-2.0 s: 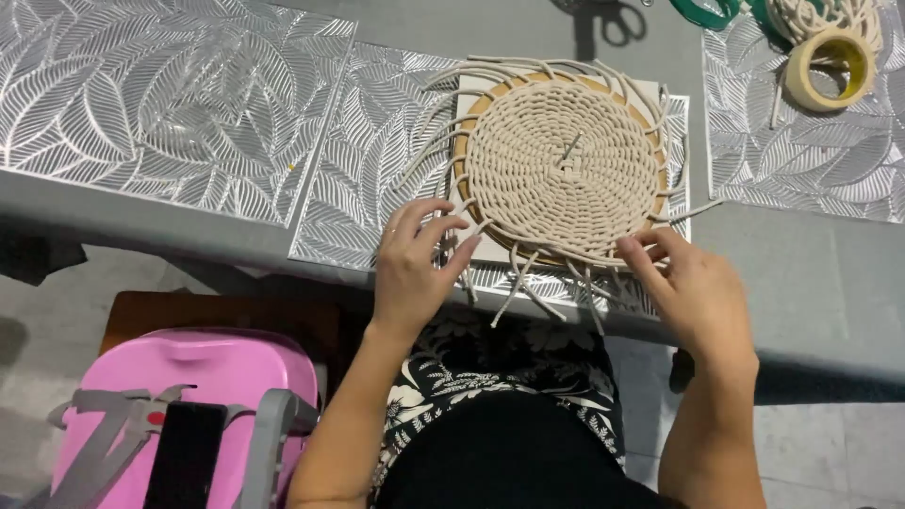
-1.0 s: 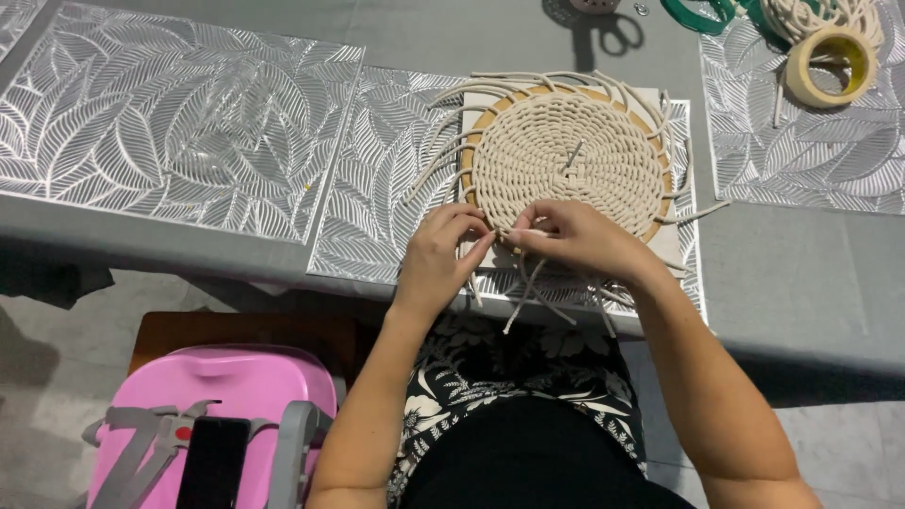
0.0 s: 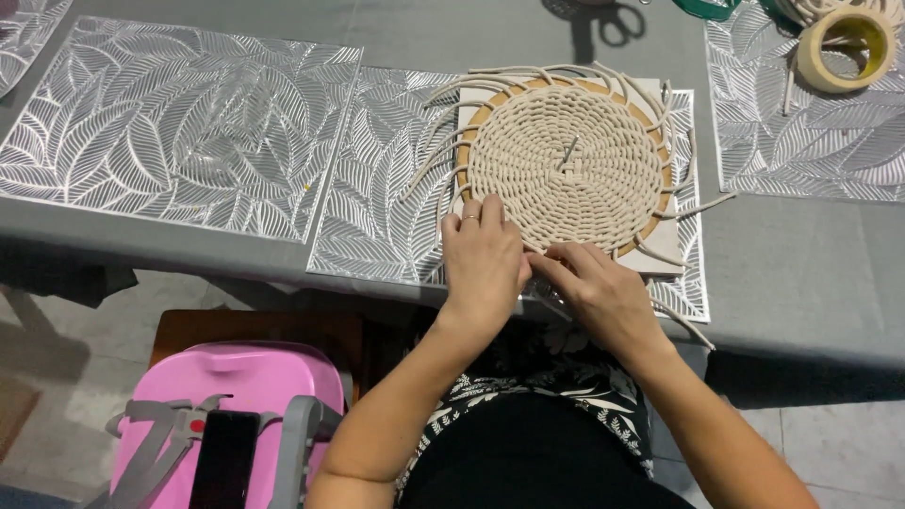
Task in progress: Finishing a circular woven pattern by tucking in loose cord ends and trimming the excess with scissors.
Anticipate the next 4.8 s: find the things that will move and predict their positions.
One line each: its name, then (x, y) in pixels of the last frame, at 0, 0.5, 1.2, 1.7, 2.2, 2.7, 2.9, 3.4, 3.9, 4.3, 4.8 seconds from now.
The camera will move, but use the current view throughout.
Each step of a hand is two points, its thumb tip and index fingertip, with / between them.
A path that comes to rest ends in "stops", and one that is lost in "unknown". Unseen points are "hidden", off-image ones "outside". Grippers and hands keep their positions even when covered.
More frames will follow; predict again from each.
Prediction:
left hand: (519, 257)/(506, 246) (516, 260)/(503, 247) (482, 259)/(456, 279) (506, 257)/(497, 250) (506, 254)/(496, 250) (503, 255)/(494, 254) (536, 265)/(527, 259) (538, 250)/(526, 256) (537, 259)/(525, 260) (501, 282)/(482, 291) (495, 246)/(486, 249)
right hand: (552, 267)/(540, 262) (552, 267)/(541, 262) (537, 268)/(541, 261) (537, 270)/(559, 245) (539, 265)/(530, 263) (577, 272)/(556, 264) (578, 272)/(558, 265) (577, 273)/(559, 268) (568, 274)/(561, 269) (576, 275)/(562, 263) (566, 258)/(575, 257)

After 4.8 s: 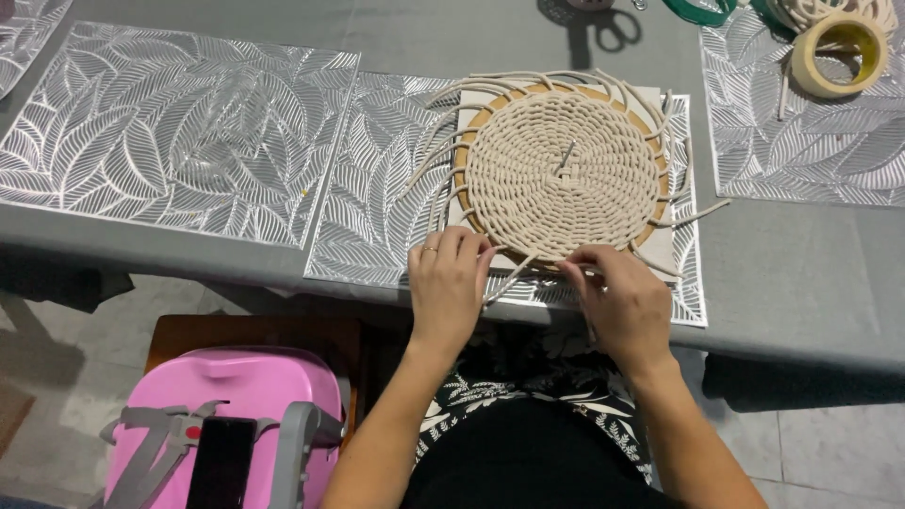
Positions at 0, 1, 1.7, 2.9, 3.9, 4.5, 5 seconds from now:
left hand: (493, 251)/(484, 254) (518, 268)/(508, 267) (515, 271)/(502, 270) (561, 289)/(554, 288) (543, 296)/(546, 288) (570, 316)/(565, 298) (619, 274)/(614, 274)
right hand: (564, 263)/(572, 262) (549, 273)/(557, 263) (605, 285)/(590, 276) (594, 279)/(588, 266) (594, 270)/(590, 280) (627, 277)/(612, 278) (627, 286)/(627, 282)

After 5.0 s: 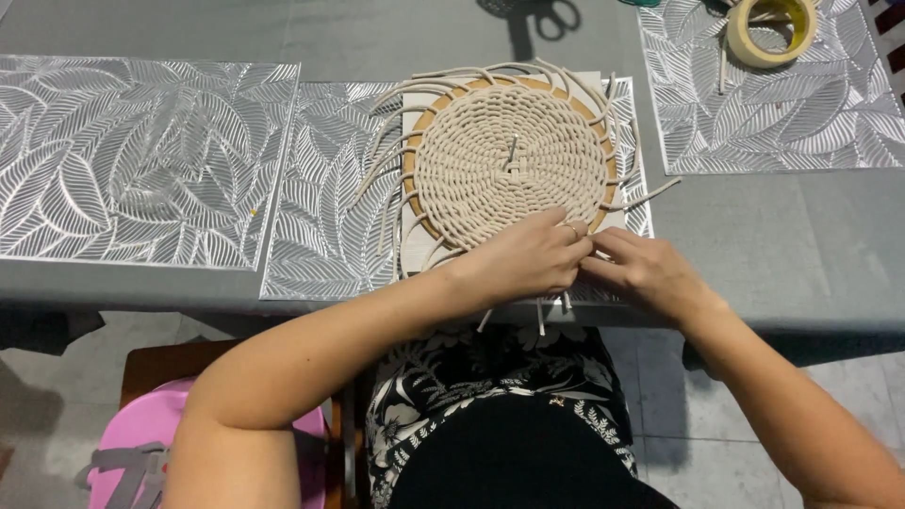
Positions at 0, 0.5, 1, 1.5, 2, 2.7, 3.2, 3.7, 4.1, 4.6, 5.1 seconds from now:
left hand: (574, 260)/(571, 260) (540, 261)/(549, 236) (531, 280)/(530, 280) (541, 331)/(521, 294) (550, 313)/(555, 248) (597, 249)/(594, 248) (578, 249)/(575, 240) (564, 266)/(564, 267) (572, 276)/(560, 276) (578, 251)/(568, 240) (579, 253)/(571, 241)
right hand: (586, 271)/(587, 266) (581, 268)/(574, 264) (572, 261)/(562, 254) (575, 251)/(572, 239) (578, 247)/(575, 244) (618, 257)/(609, 256) (598, 269)/(594, 253) (584, 251)/(580, 234) (588, 237)/(582, 220) (594, 237)/(596, 235) (608, 194)/(607, 248)

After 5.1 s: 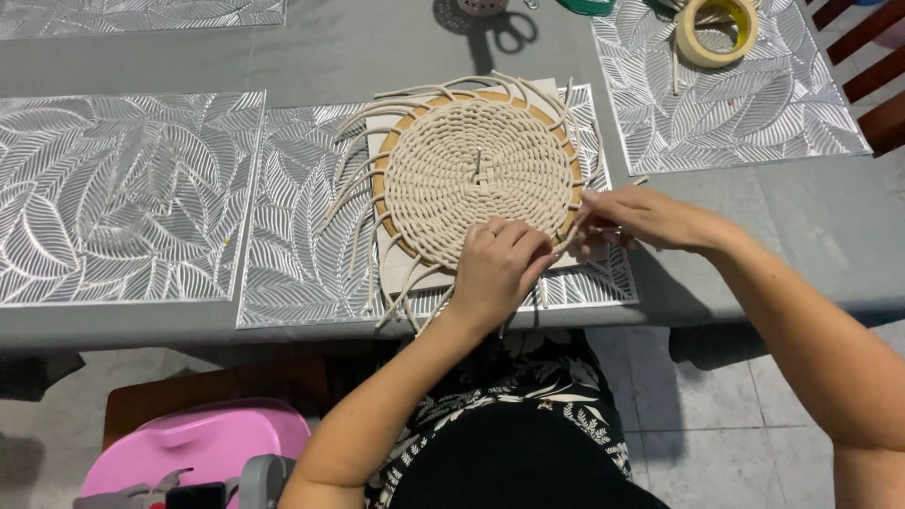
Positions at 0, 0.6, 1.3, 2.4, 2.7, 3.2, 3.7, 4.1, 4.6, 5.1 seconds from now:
left hand: (554, 258)/(545, 246) (551, 257)/(547, 253) (580, 230)/(577, 231) (570, 234)/(564, 215) (568, 250)/(570, 244) (558, 261)/(568, 250) (561, 279)/(574, 244) (390, 276)/(375, 255) (371, 268)/(375, 262) (496, 285)/(494, 265)
right hand: (575, 199)/(580, 251) (564, 236)/(562, 232) (577, 233)/(570, 216) (579, 230)/(574, 219) (572, 224)/(573, 210) (579, 216)/(576, 199) (584, 226)/(582, 160) (577, 248)/(583, 174) (557, 292)/(569, 225) (532, 284)/(532, 245)

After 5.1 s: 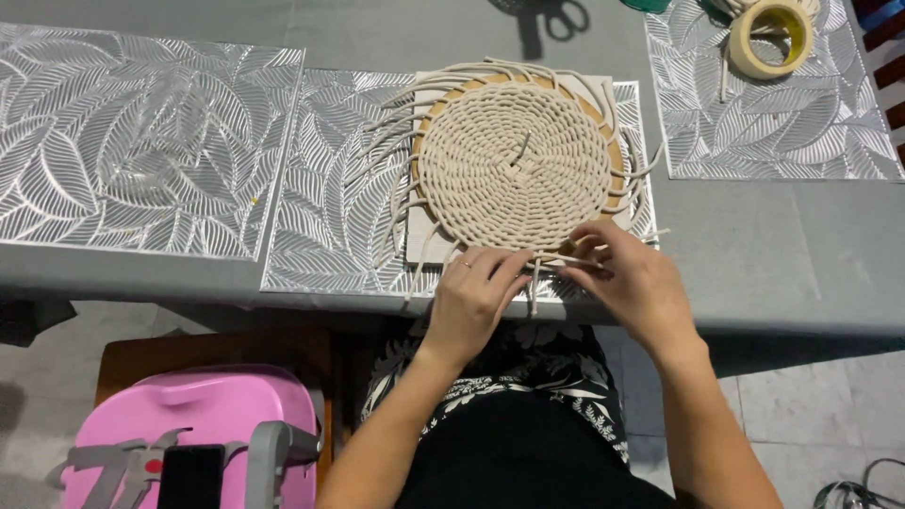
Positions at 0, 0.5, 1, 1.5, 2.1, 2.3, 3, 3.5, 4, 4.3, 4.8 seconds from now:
left hand: (527, 276)/(529, 255) (509, 268)/(497, 251) (534, 276)/(536, 261) (538, 271)/(539, 271) (555, 251)/(556, 242) (559, 250)/(554, 246) (551, 254)/(550, 252) (550, 252)/(548, 252) (553, 259)/(549, 245) (443, 276)/(442, 268) (498, 288)/(501, 280)
right hand: (564, 278)/(569, 238) (538, 267)/(545, 254) (551, 261)/(550, 250) (559, 265)/(560, 250) (592, 259)/(595, 236) (600, 253)/(601, 232) (592, 252)/(594, 240) (595, 247)/(596, 238) (669, 255)/(666, 259) (684, 249)/(684, 250) (645, 244)/(650, 222)

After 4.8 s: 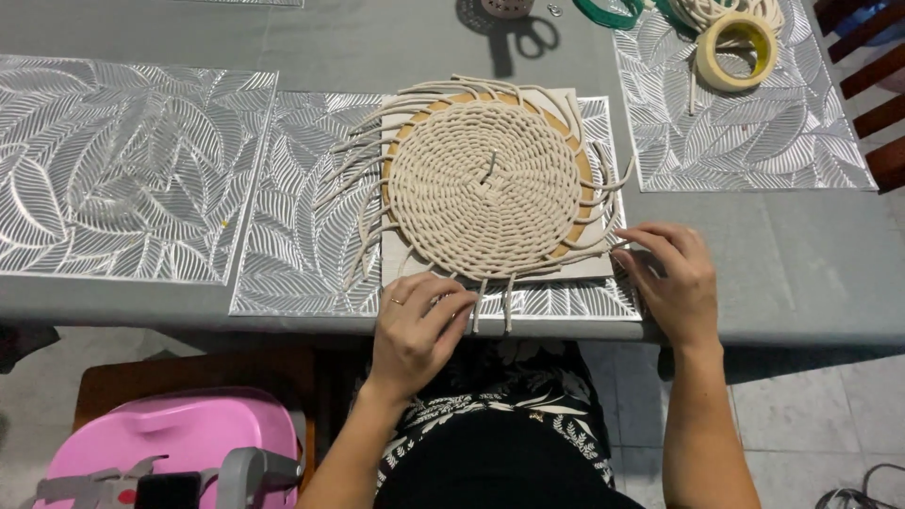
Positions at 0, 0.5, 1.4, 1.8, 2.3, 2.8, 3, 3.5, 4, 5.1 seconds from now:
round woven cream cord mat: (484, 188) (484, 188) (484, 188) (484, 188) (484, 188) (489, 187) (492, 184) (493, 172) (498, 138) (360, 107)
left hand: (468, 302)/(470, 295) (448, 323)/(447, 317) (417, 299)/(411, 288) (379, 208)/(360, 177) (405, 185)/(389, 163) (420, 175)/(388, 179) (433, 179)/(376, 183) (419, 162)/(413, 175) (418, 120)/(416, 129) (338, 169)/(371, 183)
right hand: (617, 254)/(620, 233) (648, 240)/(649, 231) (613, 250)/(617, 224) (579, 138)/(575, 116) (532, 145)/(553, 134) (520, 151)/(562, 142) (524, 146)/(549, 138) (530, 126)/(523, 113) (549, 90)/(533, 85) (487, 162)/(496, 160)

